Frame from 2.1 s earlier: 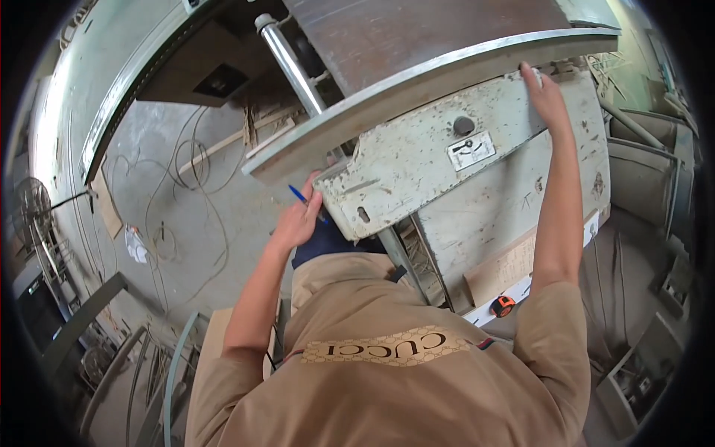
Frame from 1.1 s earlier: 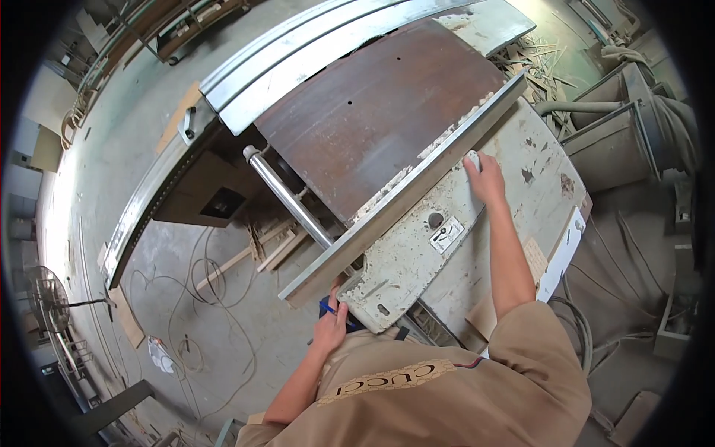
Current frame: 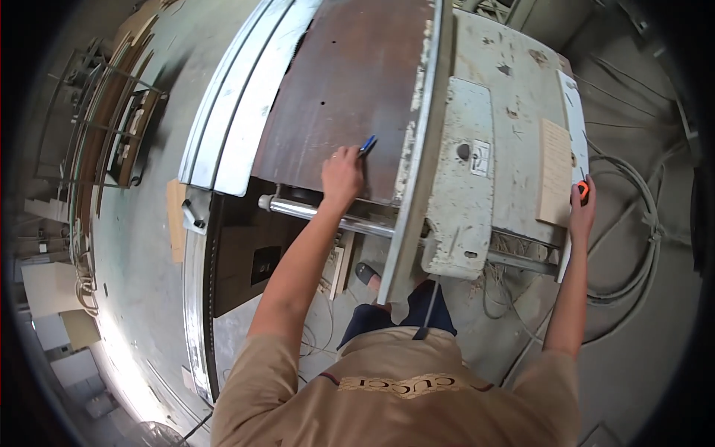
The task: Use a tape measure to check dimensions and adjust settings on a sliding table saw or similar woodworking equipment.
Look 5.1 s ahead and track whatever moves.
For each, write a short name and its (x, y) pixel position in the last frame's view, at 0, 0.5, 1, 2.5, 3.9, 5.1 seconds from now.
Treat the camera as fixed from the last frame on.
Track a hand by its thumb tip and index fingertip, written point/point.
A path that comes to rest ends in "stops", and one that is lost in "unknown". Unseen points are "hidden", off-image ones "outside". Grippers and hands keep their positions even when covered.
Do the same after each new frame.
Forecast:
orange and black tape measure: (582, 192) (378, 184) (299, 146) (253, 59) (267, 54) (296, 326)
left hand: (360, 161)/(357, 151) (373, 186)/(372, 151) (308, 135)/(317, 132) (275, 58)/(272, 62) (279, 56)/(276, 59) (294, 308)/(299, 307)
right hand: (575, 189)/(586, 177) (368, 195)/(380, 157) (344, 126)/(345, 128) (416, 64)/(420, 57) (424, 69)/(426, 60) (464, 150)/(468, 127)

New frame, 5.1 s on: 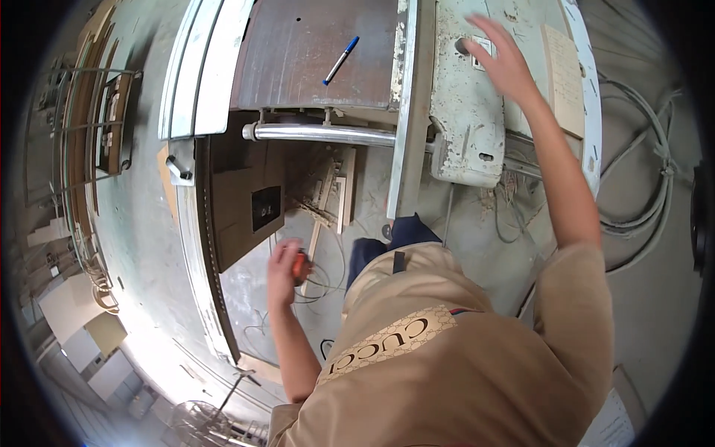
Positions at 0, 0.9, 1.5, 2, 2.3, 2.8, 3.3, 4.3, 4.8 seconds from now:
orange and black tape measure: (299, 266) (422, 265) hidden hidden hidden hidden (335, 290) (165, 164) (192, 21)
saw rip fence with pale green carriage: (449, 78) (449, 78) (455, 79) (461, 79) (461, 77) (456, 83) (453, 62) stops
left hand: (294, 245)/(300, 243) (429, 240)/(429, 241) (470, 204)/(445, 228) (469, 185)/(448, 217) (470, 189)/(447, 218) (464, 222)/(441, 229) (359, 297)/(307, 252) (180, 154)/(182, 161) (206, 18)/(203, 24)
right hand: (469, 42)/(470, 20) (531, 144)/(523, 133) outside outside outside outside (352, 289)/(336, 267) (317, 48)/(310, 53) outside

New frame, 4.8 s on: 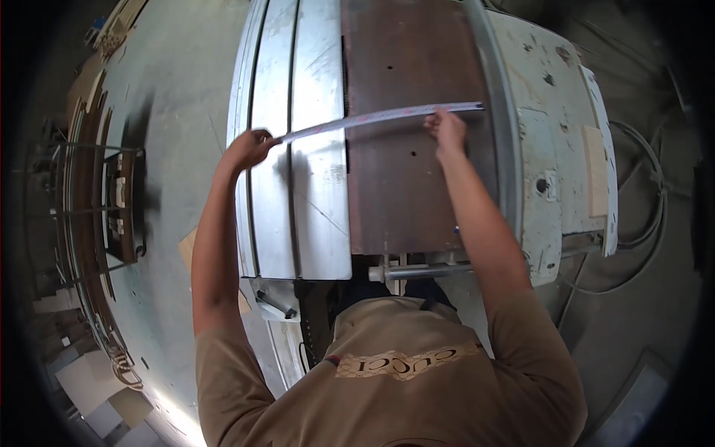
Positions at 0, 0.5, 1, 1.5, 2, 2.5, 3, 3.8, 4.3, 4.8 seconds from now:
orange and black tape measure: (260, 143) (286, 93) (285, 94) (286, 92) (287, 117) (402, 334) (459, 369) hidden hidden hidden
left hand: (280, 140)/(272, 144) (300, 93)/(294, 96) (302, 95)/(294, 98) (301, 93)/(294, 96) (306, 114)/(294, 114) (399, 313)/(384, 295) (470, 361)/(467, 357) (525, 313)/(517, 320) (524, 315)/(518, 323) (517, 314)/(513, 317)
right hand: (436, 109)/(432, 114) (449, 85)/(445, 89) (449, 88)/(446, 92) (447, 84)/(443, 89) (440, 87)/(434, 89) (422, 316)/(421, 310) (560, 315)/(555, 310) (542, 128)/(540, 110) (513, 107)/(509, 91) (518, 105)/(515, 87)

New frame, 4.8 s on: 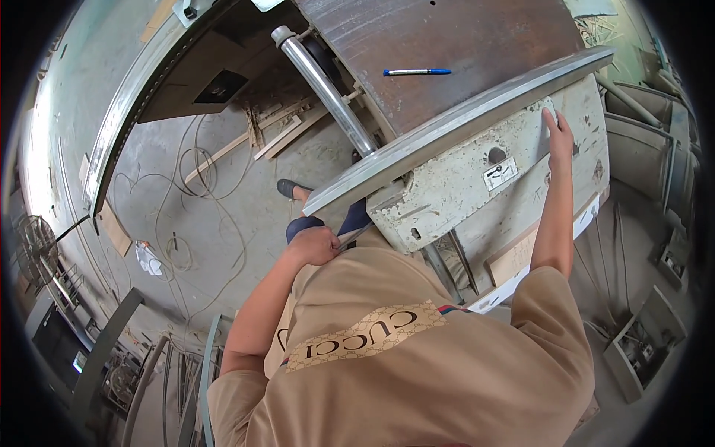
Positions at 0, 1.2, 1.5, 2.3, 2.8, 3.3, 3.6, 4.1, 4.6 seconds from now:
orange and black tape measure: hidden (237, 231) (229, 216) outside outside outside outside outside (268, 26)
left hand: (336, 252)/(329, 252) (254, 246)/(247, 174) (245, 241)/(241, 160) outside outside outside outside outside (284, 38)/(278, 3)
right hand: (545, 111)/(555, 111) (282, 192)/(286, 170) (246, 214)/(248, 194) (439, 22)/(427, 19) (518, 52)/(512, 50) (521, 54)/(515, 55) (523, 55)/(517, 56) (504, 47)/(498, 44) (306, 24)/(319, 40)

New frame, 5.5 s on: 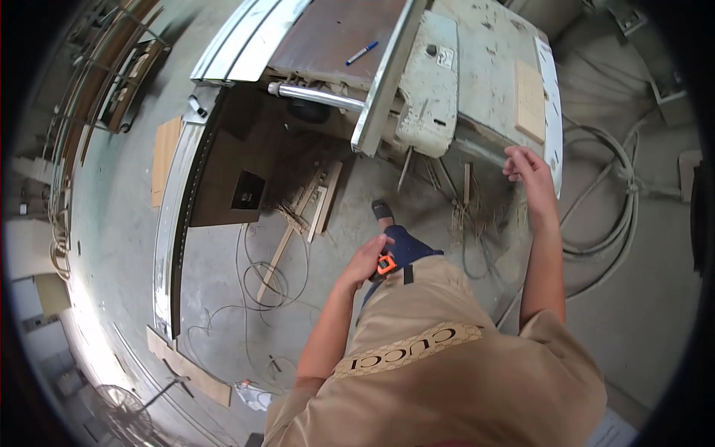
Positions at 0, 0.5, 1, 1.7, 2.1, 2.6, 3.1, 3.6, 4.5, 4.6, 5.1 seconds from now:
orange and black tape measure: (385, 264) (396, 232) (401, 215) hidden hidden (380, 229) (287, 217) (240, 196) (234, 11) outside outside
saw rip fence with pale green carriage: (416, 76) (416, 76) (424, 79) (431, 81) (427, 81) (424, 89) (421, 64) stops
left hand: (383, 237)/(393, 246) (397, 204)/(397, 214) (403, 192)/(406, 206) (401, 197)/(404, 207) (402, 196)/(403, 207) (388, 211)/(387, 219) (299, 217)/(281, 189) (255, 202)/(252, 177) (242, 18)/(238, 22) (269, 3)/(265, 7) outside
right hand: (521, 151)/(510, 153) (474, 57)/(469, 59) (434, 19)/(440, 20) (436, 16)/(445, 16) (434, 17)/(445, 17) (431, 21)/(445, 17) (297, 182)/(293, 178) (290, 143)/(288, 132) (354, 13)/(349, 17) (372, 9)/(368, 12) (393, 7)/(393, 11)

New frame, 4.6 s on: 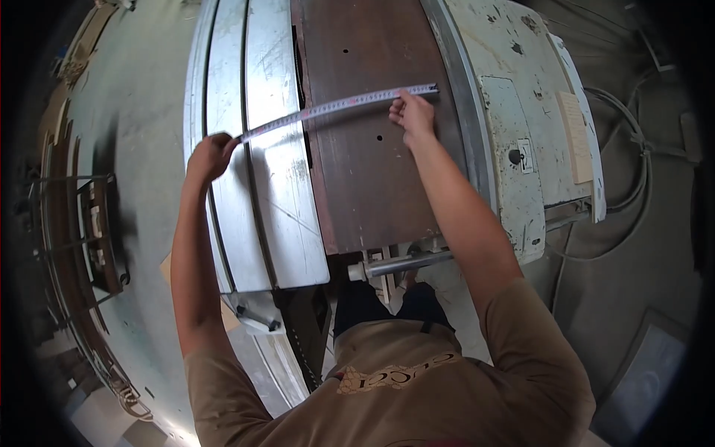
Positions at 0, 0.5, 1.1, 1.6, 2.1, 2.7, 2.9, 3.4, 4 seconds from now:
orange and black tape measure: (222, 146) (247, 96) (252, 94) (272, 188) (445, 355) (500, 326) hidden hidden hidden
saw rip fence with pale green carriage: (499, 159) (499, 159) (499, 159) (499, 159) (499, 159) (499, 159) (499, 159) (493, 177) (501, 178)
left hand: (236, 140)/(231, 144) (262, 95)/(256, 98) (264, 94)/(256, 98) (290, 186)/(262, 156) (450, 340)/(444, 330) (510, 308)/(507, 311) (515, 301)/(508, 306) (511, 293)/(509, 298) (506, 299)/(505, 295)
right hand: (401, 91)/(398, 98) (415, 67)/(412, 71) (415, 66)/(414, 70) (340, 145)/(345, 155) (547, 249)/(530, 245) (560, 249)/(554, 246) (554, 203)/(547, 197) (474, 82)/(471, 63) (477, 71)/(473, 61)

